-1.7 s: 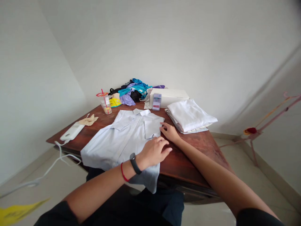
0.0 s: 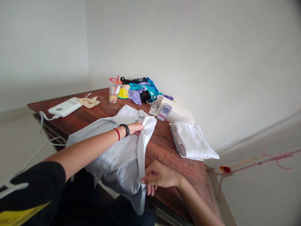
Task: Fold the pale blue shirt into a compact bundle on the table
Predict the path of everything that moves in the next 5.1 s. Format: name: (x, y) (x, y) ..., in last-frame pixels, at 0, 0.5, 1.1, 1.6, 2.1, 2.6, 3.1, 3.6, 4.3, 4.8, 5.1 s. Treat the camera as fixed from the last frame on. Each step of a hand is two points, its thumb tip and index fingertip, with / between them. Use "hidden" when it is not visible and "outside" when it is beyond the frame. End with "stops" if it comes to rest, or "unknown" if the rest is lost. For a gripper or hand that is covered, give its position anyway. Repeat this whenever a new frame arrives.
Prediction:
pale blue shirt: (120, 149) (114, 146) (114, 142) (114, 142) (112, 144) (113, 144) (114, 144) (118, 137) (116, 138) stops
left hand: (146, 130)/(146, 126) (146, 129)/(145, 127) (125, 169)/(130, 152) (108, 174)/(121, 170) (100, 175)/(111, 177) (94, 178)/(102, 182) (80, 179)/(75, 192) (124, 167)/(135, 161) (142, 145)/(145, 141) (129, 111)/(124, 108) (136, 110)/(133, 109)
right hand: (140, 183)/(148, 189) (101, 195)/(95, 163) (145, 122)/(145, 116) (147, 119)/(147, 119) (144, 121)/(144, 120) (149, 114)/(150, 116) (147, 115)/(147, 115) (149, 122)/(154, 117) (140, 126)/(142, 120) (140, 126)/(142, 120) (140, 125)/(144, 118)

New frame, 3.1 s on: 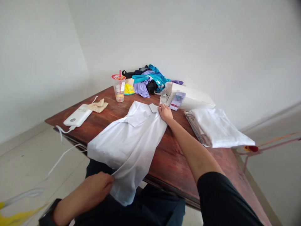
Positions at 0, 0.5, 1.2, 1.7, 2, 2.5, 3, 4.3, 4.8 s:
pale blue shirt: (132, 144) (134, 136) (133, 138) (131, 140) (132, 139) (137, 143) (138, 143) (147, 147) (146, 149)
left hand: (109, 185)/(108, 196) (150, 171)/(159, 162) (162, 144)/(164, 138) (139, 107)/(133, 105) (146, 105)/(142, 104) (164, 114)/(165, 110) (162, 123)/(163, 119) (134, 203)/(143, 202) (161, 124)/(161, 116)
right hand: (159, 108)/(158, 107) (163, 115)/(167, 108) (154, 122)/(154, 114) (154, 121)/(154, 114) (154, 121)/(156, 112) (158, 120)/(156, 115) (163, 111)/(162, 114) (163, 113)/(162, 111) (162, 115)/(163, 111)

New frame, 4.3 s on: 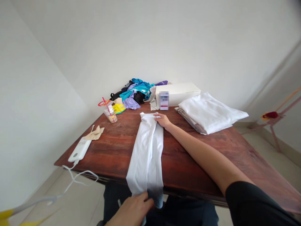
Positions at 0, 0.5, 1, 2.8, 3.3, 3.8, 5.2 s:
pale blue shirt: (147, 157) (148, 159) (147, 155) (148, 155) (163, 142) (157, 138) (148, 137)
left hand: (145, 220)/(156, 217) (151, 131)/(150, 123) (155, 121)/(153, 114) unknown
right hand: (154, 119)/(153, 117) (154, 121)/(154, 116) (157, 117)/(158, 119) (160, 154)/(158, 145) (186, 137)/(183, 135) unknown

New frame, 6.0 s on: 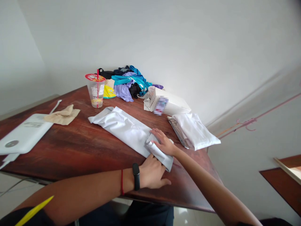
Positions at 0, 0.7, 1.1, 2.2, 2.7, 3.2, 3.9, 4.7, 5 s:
pale blue shirt: (134, 134) (137, 134) (140, 136) (149, 135) (152, 155) (154, 162) (146, 153) (143, 153) (141, 152)
left hand: (172, 183)/(170, 162) (172, 160)/(176, 144) (168, 174)/(168, 146) (161, 150)/(164, 141) (148, 154)/(148, 147) (144, 150)/(147, 150) unknown
right hand: (152, 142)/(150, 132) (159, 134)/(156, 127) (166, 135)/(165, 133) (178, 126)/(169, 126) (167, 150)/(156, 137) (174, 171)/(162, 166) (159, 142)/(157, 143) (154, 141)/(152, 135) (152, 144)/(149, 135)

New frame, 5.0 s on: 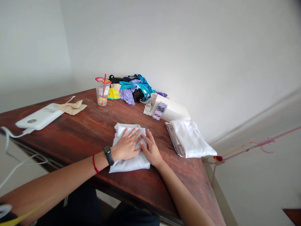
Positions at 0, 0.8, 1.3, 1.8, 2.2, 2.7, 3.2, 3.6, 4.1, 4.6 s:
pale blue shirt: (130, 149) (132, 134) (136, 134) (135, 133) (135, 134) (135, 134) (135, 133) stops
left hand: (141, 148)/(143, 136) (143, 135)/(146, 129) (145, 131)/(148, 125) (145, 131)/(148, 125) (147, 132)/(148, 124) (150, 127)/(149, 121) (149, 120)/(149, 114) (146, 117)/(144, 119) (145, 116)/(143, 118) (143, 116)/(143, 118)
right hand: (141, 143)/(141, 135) (124, 166)/(127, 142) (124, 164)/(126, 145) (122, 161)/(125, 144) (122, 162)/(129, 139) (126, 156)/(133, 138) (130, 154)/(133, 138) unknown

